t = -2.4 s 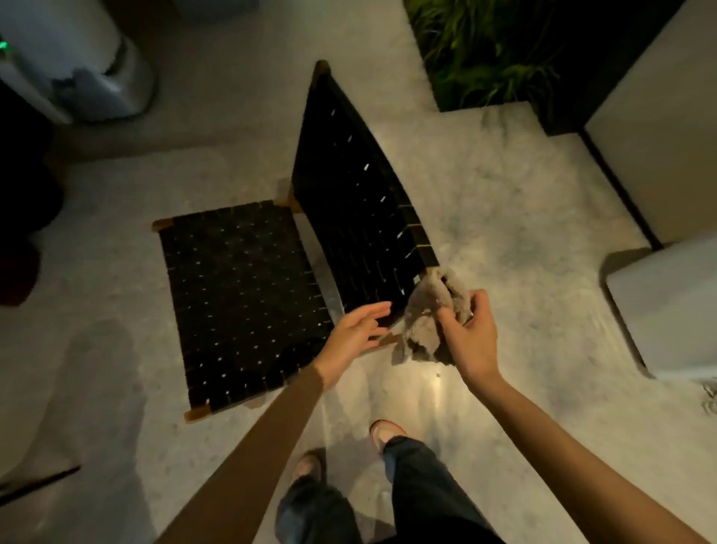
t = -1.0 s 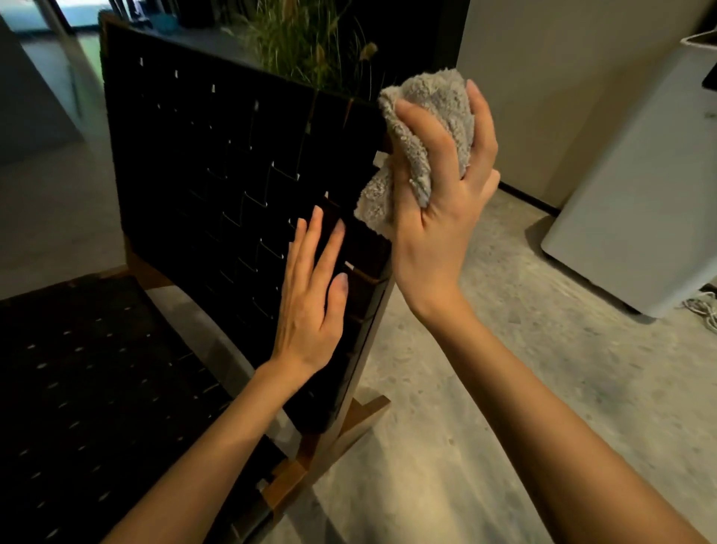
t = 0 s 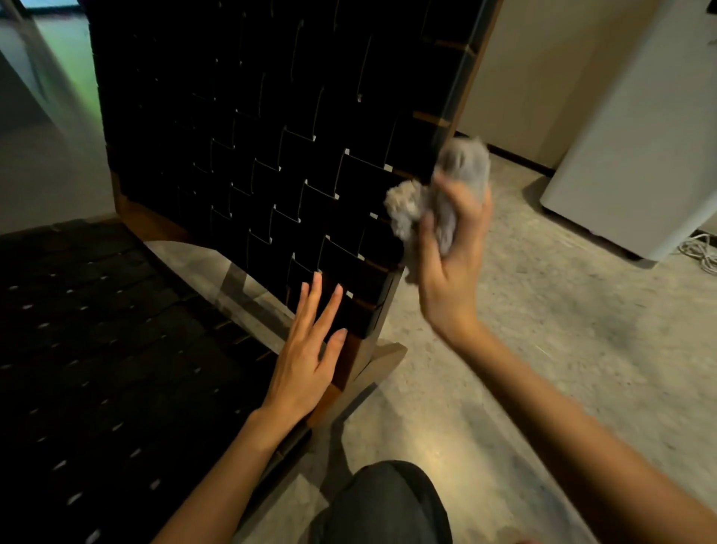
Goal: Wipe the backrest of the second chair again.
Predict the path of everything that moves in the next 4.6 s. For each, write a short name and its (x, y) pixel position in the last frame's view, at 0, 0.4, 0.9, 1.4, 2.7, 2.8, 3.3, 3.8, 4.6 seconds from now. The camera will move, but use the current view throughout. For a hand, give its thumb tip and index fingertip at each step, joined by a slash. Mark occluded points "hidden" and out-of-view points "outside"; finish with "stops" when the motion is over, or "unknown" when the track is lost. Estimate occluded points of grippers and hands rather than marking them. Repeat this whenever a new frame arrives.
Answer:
gray fluffy cleaning cloth: (439, 200) (394, 278) (378, 352) (369, 331) (417, 39) (396, 109) (331, 220) (376, 72) (342, 115)
left hand: (345, 328)/(338, 280) (340, 330)/(341, 286) (320, 334)/(329, 290) (315, 329)/(307, 279) (270, 299)/(261, 255) (262, 299)/(250, 254) (247, 297)/(233, 253) (251, 296)/(237, 254) (260, 309)/(259, 269)
right hand: (426, 212)/(432, 177) (383, 293)/(387, 263) (370, 380)/(365, 360) (360, 348)/(354, 329) (338, 99)/(346, 85) (322, 146)/(329, 145) (296, 264)/(270, 247) (290, 99)/(296, 89) (270, 141)/(266, 126)

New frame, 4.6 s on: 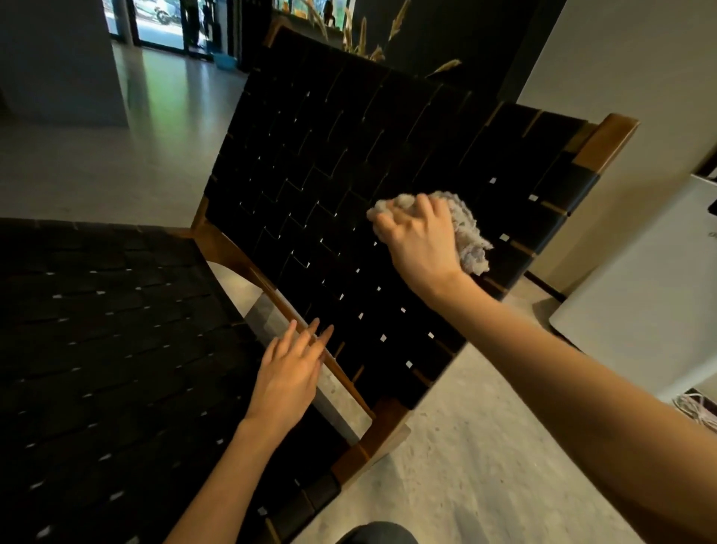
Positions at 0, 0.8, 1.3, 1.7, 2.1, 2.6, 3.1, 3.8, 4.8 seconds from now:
gray fluffy cleaning cloth: (446, 222) (449, 226) (440, 360) (431, 404) (443, 420) (507, 298) (539, 227) (417, 422) (373, 456)
left hand: (322, 355)/(330, 319) (323, 360)/(327, 323) (321, 367)/(329, 330) (379, 363)/(379, 333) (437, 402)/(426, 384) (520, 246)/(519, 240) (567, 177)/(569, 171) (401, 406)/(402, 405) (386, 463)/(376, 450)
right hand: (384, 225)/(380, 211) (381, 227)/(375, 206) (378, 392)/(375, 383) (428, 417)/(436, 401) (457, 406)/(465, 394) (583, 253)/(578, 243) (610, 167)/(635, 141) (439, 385)/(473, 357) (358, 468)/(383, 407)

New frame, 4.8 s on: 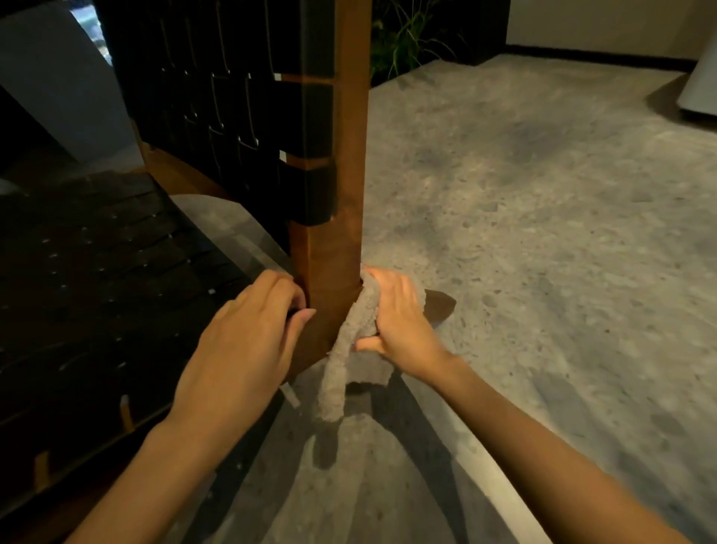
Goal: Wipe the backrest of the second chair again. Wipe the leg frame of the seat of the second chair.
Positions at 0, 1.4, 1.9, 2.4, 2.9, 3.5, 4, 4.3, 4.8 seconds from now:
gray fluffy cleaning cloth: (358, 325) (339, 325) (158, 395) outside outside outside (149, 418) (194, 394) (144, 426)
left hand: (315, 315)/(312, 306) (299, 350)/(292, 325) (109, 350)/(95, 330) outside unknown
right hand: (337, 342)/(362, 266) (331, 351)/(341, 286) (184, 342)/(178, 311) outside outside outside (244, 392)/(128, 379) (269, 365)/(183, 356) (204, 420)/(103, 397)

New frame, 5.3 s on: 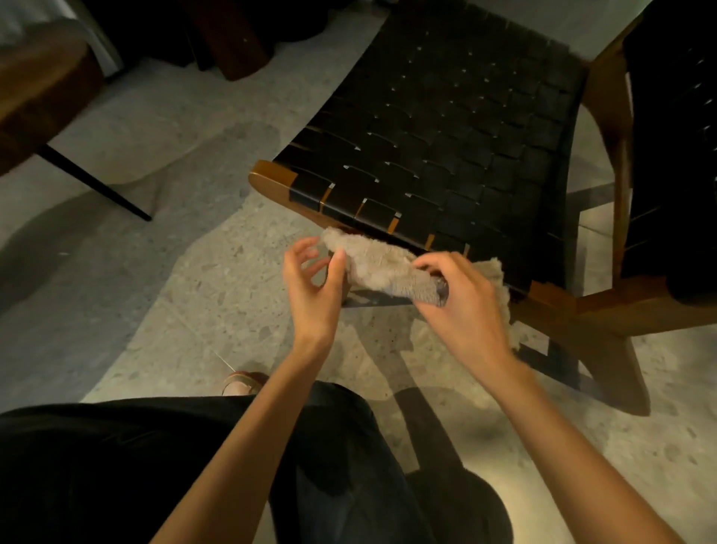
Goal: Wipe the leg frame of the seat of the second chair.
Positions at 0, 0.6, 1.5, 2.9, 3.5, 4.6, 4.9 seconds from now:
gray fluffy cleaning cloth: (401, 275) (419, 303) (414, 279) (381, 283) (309, 270) (347, 254) (343, 278)
left hand: (341, 253)/(320, 240) (384, 306)/(396, 305) (405, 284)/(411, 268) (340, 267)/(353, 277) (300, 275)/(307, 272) (339, 246)/(344, 236) (333, 276)/(336, 269)
right hand: (409, 295)/(411, 258) (433, 334)/(429, 305) (435, 296)/(452, 294) (410, 310)/(419, 306) (353, 318)/(351, 301) (353, 258)/(356, 254) (344, 283)/(347, 272)

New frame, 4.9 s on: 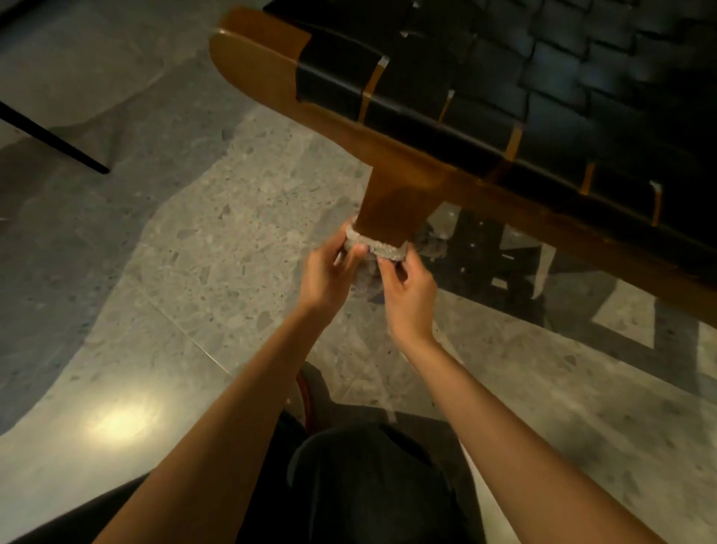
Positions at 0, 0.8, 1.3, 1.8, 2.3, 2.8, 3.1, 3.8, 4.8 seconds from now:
gray fluffy cleaning cloth: (376, 247) (375, 254) (409, 202) (392, 232) (366, 273) (373, 263) (390, 268) (519, 302) (632, 313)
left hand: (362, 244)/(365, 233) (361, 254)/(366, 236) (390, 192)/(392, 165) (372, 216)/(379, 197) (347, 265)/(355, 257) (358, 257)/(365, 233) (370, 250)/(348, 212) (511, 315)/(508, 322) (631, 337)/(629, 270)
right hand: (380, 256)/(382, 238) (373, 258)/(383, 238) (413, 215)/(425, 192) (387, 236)/(399, 214) (360, 273)/(371, 257) (371, 267)/(383, 248) (405, 273)/(420, 251) (548, 299)/(548, 286) (664, 345)/(659, 326)

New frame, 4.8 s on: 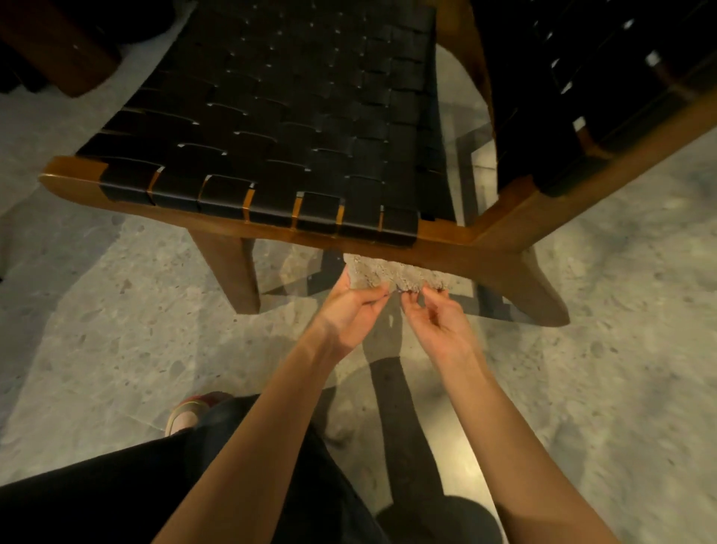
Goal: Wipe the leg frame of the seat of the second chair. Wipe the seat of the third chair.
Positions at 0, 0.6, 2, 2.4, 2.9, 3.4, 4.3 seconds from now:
gray fluffy cleaning cloth: (394, 275) (381, 273) (278, 156) outside hidden hidden hidden
left hand: (387, 290)/(381, 249) (355, 280)/(355, 261) (247, 144)/(248, 131) outside unknown
right hand: (415, 289)/(427, 279) (409, 286)/(405, 279) (290, 155)/(293, 146) outside unknown

